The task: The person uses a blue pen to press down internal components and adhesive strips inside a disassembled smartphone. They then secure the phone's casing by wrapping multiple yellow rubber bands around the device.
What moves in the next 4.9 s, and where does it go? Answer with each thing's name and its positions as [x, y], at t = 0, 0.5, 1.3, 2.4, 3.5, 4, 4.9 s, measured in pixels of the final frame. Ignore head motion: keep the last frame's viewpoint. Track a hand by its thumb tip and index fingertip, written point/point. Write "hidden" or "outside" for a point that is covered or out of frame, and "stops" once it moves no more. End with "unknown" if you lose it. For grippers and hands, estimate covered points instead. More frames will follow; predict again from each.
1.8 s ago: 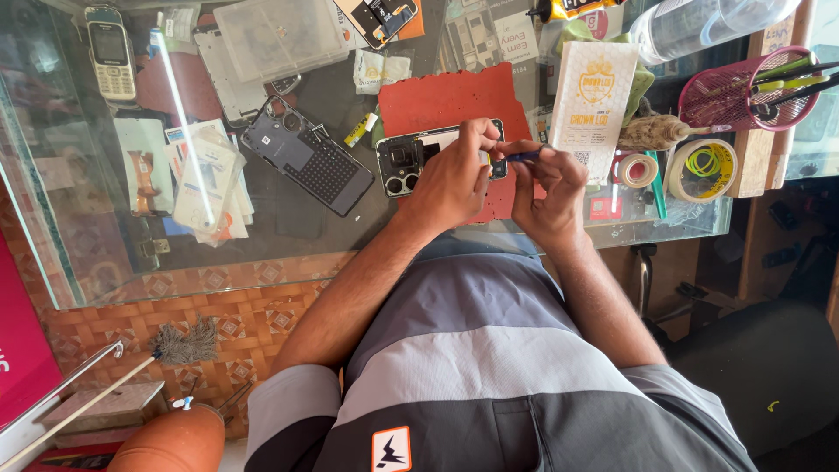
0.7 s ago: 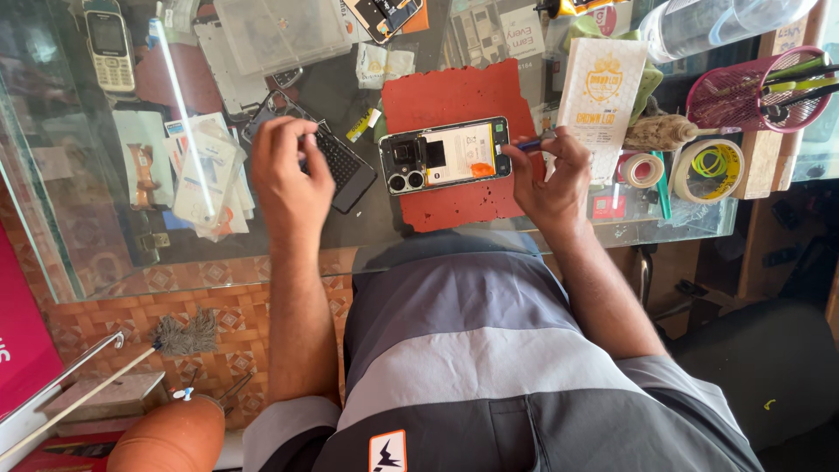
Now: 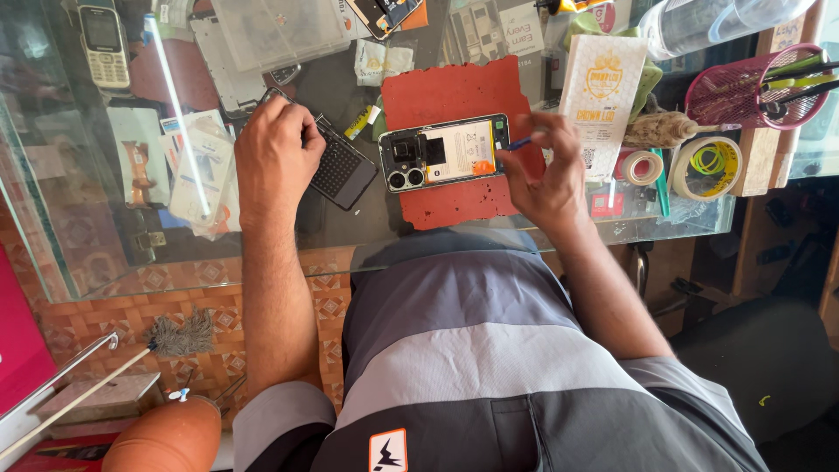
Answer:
blue pen-like screwdriver: [519, 144] [529, 142] [533, 179] [520, 128] [514, 119] [513, 115] [523, 115]
left hand: [310, 129]/[303, 131] [342, 131]/[329, 130] [479, 178]/[454, 161] [490, 153]/[478, 114] [489, 185]/[477, 138] stops
right hand: [507, 151]/[547, 132] [512, 147]/[549, 134] [506, 180]/[574, 177] [516, 139]/[543, 123] [504, 128]/[533, 113] [507, 125]/[536, 110] [501, 119]/[540, 108]

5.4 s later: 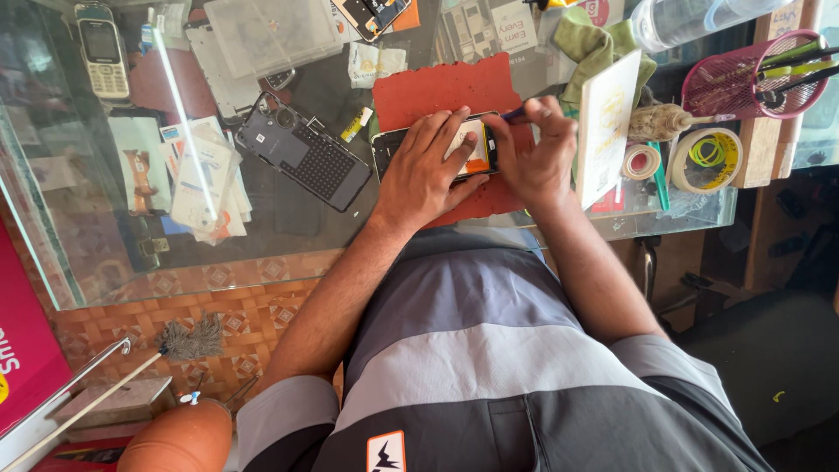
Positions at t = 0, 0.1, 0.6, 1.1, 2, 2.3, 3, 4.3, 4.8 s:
blue pen-like screwdriver: [513, 115] [503, 115] [510, 113] [506, 120] [494, 124] [508, 112] [514, 144] [462, 204] [426, 210]
white card with yellow logo and QR code: [606, 128] [597, 131] [577, 141] stops
left hand: [484, 179]/[472, 132] [484, 178]/[471, 134] [476, 157]/[479, 128] [477, 166]/[464, 128] [459, 206]/[438, 164] [324, 185]/[317, 169] [321, 163]/[314, 163] [416, 210]/[387, 200] [410, 204]/[383, 196]
right hand: [495, 114]/[531, 101] [498, 119]/[543, 101] [507, 119]/[528, 100] [503, 130]/[525, 114] [493, 129]/[512, 121] [494, 118]/[525, 108] [498, 152]/[545, 143] [452, 209]/[506, 199] [425, 214]/[436, 202]

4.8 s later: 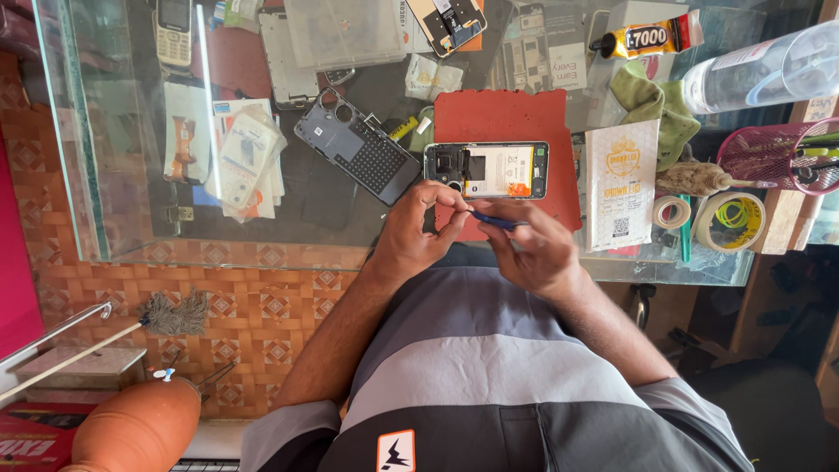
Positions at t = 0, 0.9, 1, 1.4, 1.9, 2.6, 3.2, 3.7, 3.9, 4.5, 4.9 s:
blue pen-like screwdriver: [497, 220] [430, 142] [431, 142] [422, 142] [425, 141] [436, 148] [561, 143] [540, 165] [540, 166] [544, 169] [553, 178]
opened smartphone with exposed battery: [486, 170] [480, 170] [480, 170] [479, 170] [479, 170] [485, 171] [495, 173] [508, 173] stops
left hand: [467, 212]/[447, 200] [407, 168]/[400, 132] [408, 169]/[400, 132] [439, 214]/[402, 135] [439, 209]/[398, 135] [442, 210]/[408, 137] [457, 207]/[430, 139] [470, 204]/[455, 137] [408, 155]/[395, 131] [358, 139]/[353, 141] [358, 139]/[348, 139]
right hand: [486, 224]/[519, 214] [440, 150]/[444, 135] [441, 148]/[445, 134] [425, 153]/[441, 131] [423, 153]/[445, 129] [426, 149]/[449, 127] [536, 153]/[595, 137] [521, 174]/[567, 149] [522, 176]/[567, 148] [528, 178]/[575, 155] [537, 183]/[587, 164]

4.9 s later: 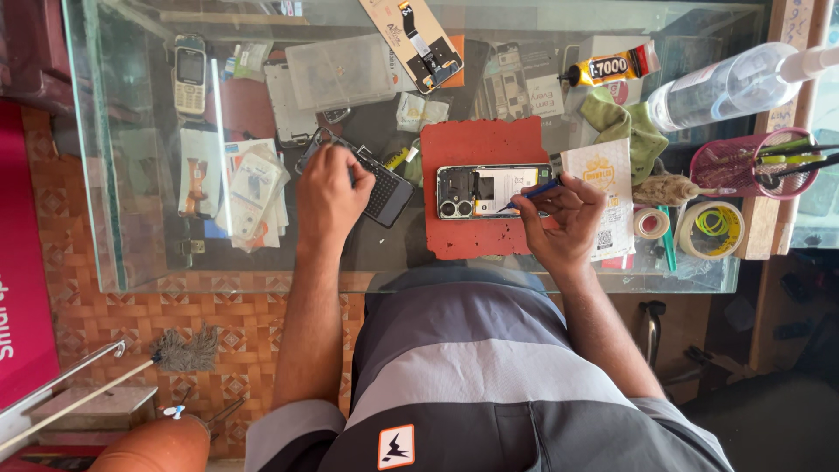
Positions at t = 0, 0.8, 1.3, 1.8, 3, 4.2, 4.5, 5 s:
blue pen-like screwdriver: [536, 191] [498, 222] [466, 216] [448, 209] stops
left hand: [355, 166]/[346, 166] [461, 226]/[434, 210] [454, 217]/[430, 194] [424, 226]/[421, 197] [382, 188]/[374, 182] [373, 172]/[366, 172] [398, 190]/[389, 186] [422, 203]/[409, 197]
right hand: [523, 198]/[566, 177] [488, 232]/[532, 222] [471, 223]/[478, 209] [452, 216]/[461, 202] [443, 222]/[458, 206] [435, 214]/[451, 195] [438, 221]/[455, 209] [439, 215]/[450, 196]

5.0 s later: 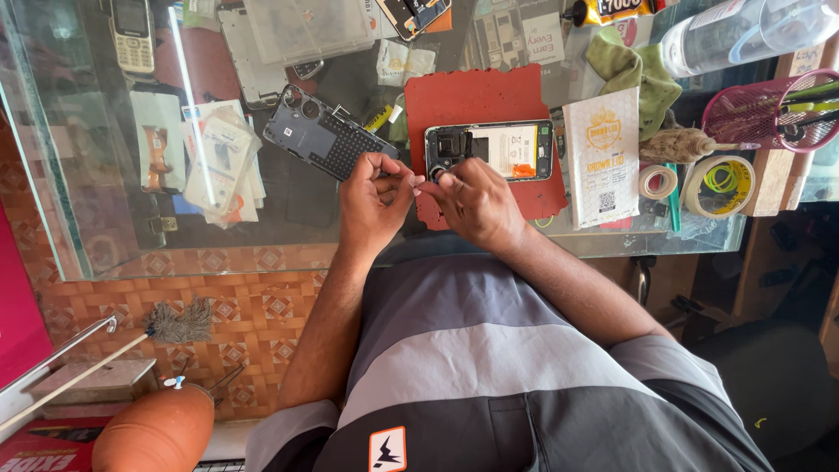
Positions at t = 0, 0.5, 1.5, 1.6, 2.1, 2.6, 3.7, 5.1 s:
blue pen-like screwdriver: [442, 177] [461, 171] [465, 191] [459, 191] [458, 175] [455, 178] [471, 167] [501, 189]
left hand: [410, 175]/[396, 169] [416, 182]/[396, 171] [441, 192]/[412, 172] [441, 189]/[413, 169] [432, 192]/[423, 162] [432, 191]/[425, 164] [442, 188]/[438, 172] [450, 192]/[419, 182]
right hand: [429, 189]/[441, 169] [447, 180]/[470, 168] [454, 196]/[489, 187] [455, 199]/[477, 186] [462, 183]/[473, 169] [457, 181]/[475, 170] [463, 178]/[490, 159] [487, 197]/[538, 189]

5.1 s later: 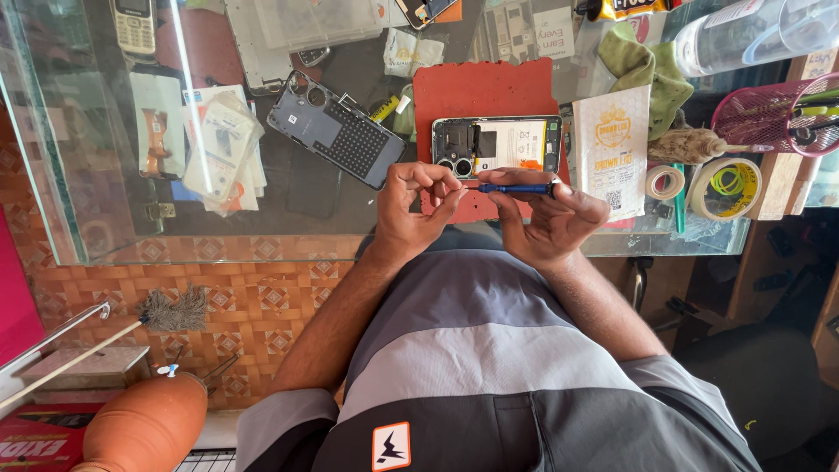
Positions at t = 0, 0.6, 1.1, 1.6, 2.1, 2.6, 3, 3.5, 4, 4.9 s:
blue pen-like screwdriver: [513, 189] [484, 195] [473, 176] [472, 171] [468, 169] [469, 170] [456, 172] [462, 171] [467, 168] [496, 194]
left hand: [457, 190]/[427, 179] [456, 191]/[428, 177] [457, 188]/[437, 163] [439, 189]/[440, 166] [436, 183]/[432, 166] [339, 117]/[336, 107] [339, 114]/[334, 112] [352, 130]/[342, 130] [420, 163]/[394, 139] [454, 192]/[430, 174]
right hand: [496, 196]/[552, 191] [479, 199]/[507, 195] [474, 184]/[493, 171] [474, 181]/[494, 166] [454, 176]/[475, 165] [449, 174]/[484, 159] [450, 188]/[472, 172] [456, 185]/[480, 167] [461, 176]/[479, 153] [476, 199]/[533, 197]

